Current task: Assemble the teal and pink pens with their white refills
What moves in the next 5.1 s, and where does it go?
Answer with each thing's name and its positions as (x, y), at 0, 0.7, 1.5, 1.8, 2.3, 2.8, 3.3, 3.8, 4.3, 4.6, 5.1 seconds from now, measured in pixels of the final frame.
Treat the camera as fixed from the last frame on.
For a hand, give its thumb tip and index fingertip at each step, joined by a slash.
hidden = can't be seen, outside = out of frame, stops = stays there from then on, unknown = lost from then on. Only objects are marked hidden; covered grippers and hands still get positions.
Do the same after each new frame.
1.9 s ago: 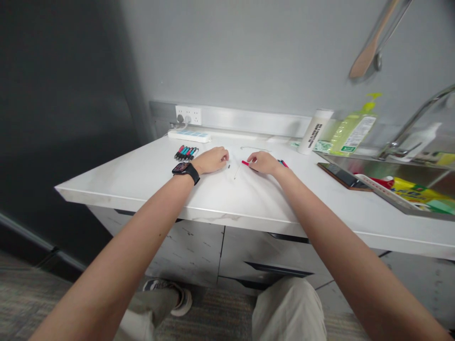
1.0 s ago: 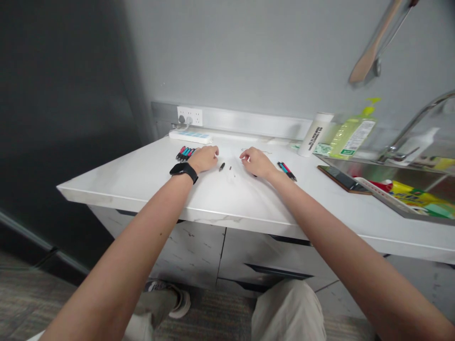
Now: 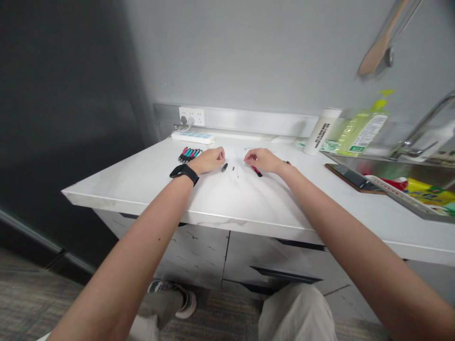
right hand: (248, 162)/(245, 163) (246, 165)/(241, 163) (255, 165)/(245, 166) (252, 166)/(244, 168) (255, 164)/(245, 165) (251, 166)/(246, 168) (239, 165)/(233, 167) (238, 167)/(235, 169) (238, 167)/(237, 168) (239, 169)/(237, 170) (240, 162)/(237, 163)

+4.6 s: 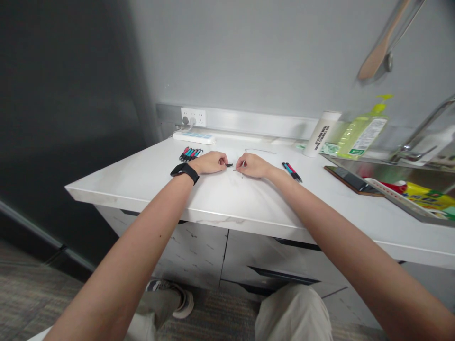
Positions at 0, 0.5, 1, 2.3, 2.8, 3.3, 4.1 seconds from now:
pink pen barrel: (258, 173) (258, 173) (258, 173) (258, 173) (258, 173) (258, 173) (245, 166)
left hand: (223, 168)/(227, 166) (224, 165)/(227, 164) (226, 165)/(229, 164) (225, 169)/(223, 167) (235, 161)/(235, 159) (233, 160)/(232, 160) (232, 159)/(231, 159)
right hand: (238, 169)/(236, 170) (240, 162)/(237, 164) (239, 162)/(236, 163) (250, 169)/(249, 170) (237, 163)/(235, 162) (249, 158)/(247, 157) (241, 164)/(237, 163)

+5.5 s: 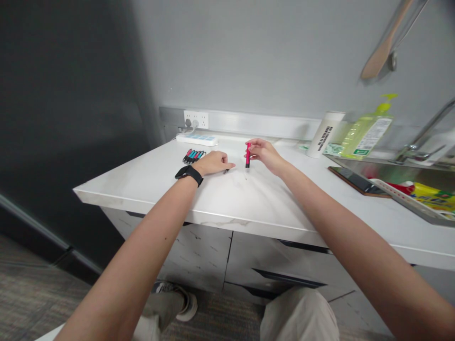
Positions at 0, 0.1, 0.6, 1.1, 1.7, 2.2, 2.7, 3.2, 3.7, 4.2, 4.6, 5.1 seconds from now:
pink pen barrel: (248, 155) (248, 154) (252, 158) (251, 159) (256, 154) (256, 152) (250, 155) (254, 155) (257, 154) (252, 163) (253, 170) (255, 170)
black pen grip section: (226, 171) (226, 171) (228, 165) (229, 166) (229, 166) (230, 167) (231, 167) (232, 167) (232, 167) (234, 165) (235, 164) (237, 161)
white pen refill: hidden hidden hidden (258, 157) hidden hidden hidden hidden (265, 151) hidden hidden hidden
right hand: (248, 151)/(247, 145) (249, 150)/(248, 144) (252, 155)/(250, 149) (252, 157)/(251, 150) (252, 152)/(256, 148) (253, 151)/(257, 147) (252, 151)/(255, 144) (254, 150)/(256, 144) (255, 150)/(256, 148) (249, 158)/(249, 155) (250, 164)/(248, 162) (249, 165)/(246, 163)

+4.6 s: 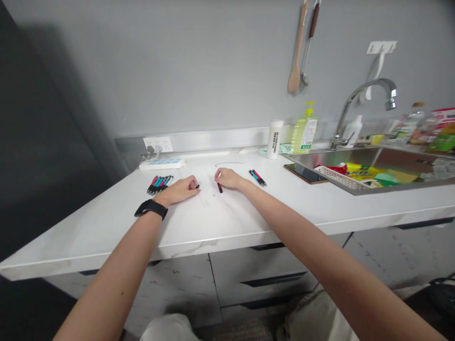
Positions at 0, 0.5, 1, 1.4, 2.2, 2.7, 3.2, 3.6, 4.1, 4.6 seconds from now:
right hand: (217, 179)/(215, 178) (216, 181)/(214, 179) (217, 182)/(213, 180) (215, 183)/(211, 183) (210, 190)/(208, 189) (211, 189)/(208, 189) (215, 188)/(209, 188) (216, 188)/(209, 187) (214, 186)/(209, 186) (208, 194)/(205, 192)

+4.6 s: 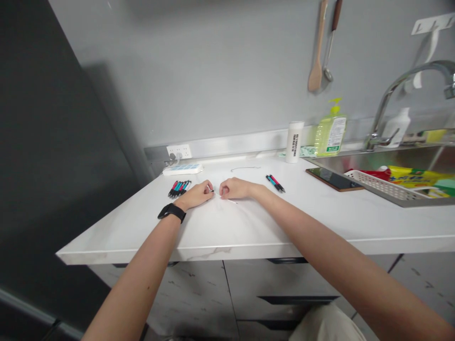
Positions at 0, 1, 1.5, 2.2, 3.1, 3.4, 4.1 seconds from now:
black pen grip section: (212, 191) (214, 190) (215, 185) stops
white pen refill: (228, 199) (224, 193) (224, 186) (223, 177) (226, 161) stops
left hand: (213, 195)/(212, 191) (215, 194)/(215, 190) (215, 190)/(217, 187) (215, 185)/(217, 182) (218, 181)/(216, 179) stops
right hand: (223, 199)/(220, 197) (228, 195)/(228, 193) (229, 196)/(228, 192) (229, 178)/(223, 177) (225, 162)/(226, 163) (229, 160)/(229, 160) (228, 164)/(227, 163)

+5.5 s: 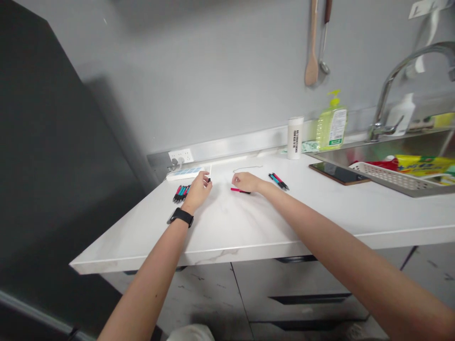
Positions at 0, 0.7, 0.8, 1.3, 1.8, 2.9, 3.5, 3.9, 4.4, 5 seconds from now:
pink pen barrel: (240, 190) (240, 190) (240, 190) (237, 189) (237, 189) (231, 182) (229, 175) (227, 175) (229, 176) (227, 183)
black pen grip section: (208, 182) (212, 185) (211, 185) (212, 185) (212, 190) (221, 186) (220, 192) (220, 193) (219, 192) (216, 187)
white pen refill: (210, 172) (212, 174) (211, 174) (215, 178) (222, 190) hidden hidden hidden hidden hidden
left hand: (211, 184)/(211, 175) (213, 185)/(209, 168) (213, 185)/(210, 170) (215, 189)/(213, 183) (212, 191)/(217, 191) (223, 190)/(221, 184) (225, 189)/(221, 183) (224, 190)/(220, 183) (224, 190)/(219, 183) (222, 190)/(215, 183)
right hand: (237, 183)/(233, 185) (237, 184)/(233, 185) (236, 184)/(233, 186) (238, 192)/(235, 189) (242, 190)/(238, 190) (236, 181)/(230, 180) (228, 173)/(227, 167) (225, 175)/(227, 165) (225, 175)/(227, 172) (228, 183)/(227, 182)

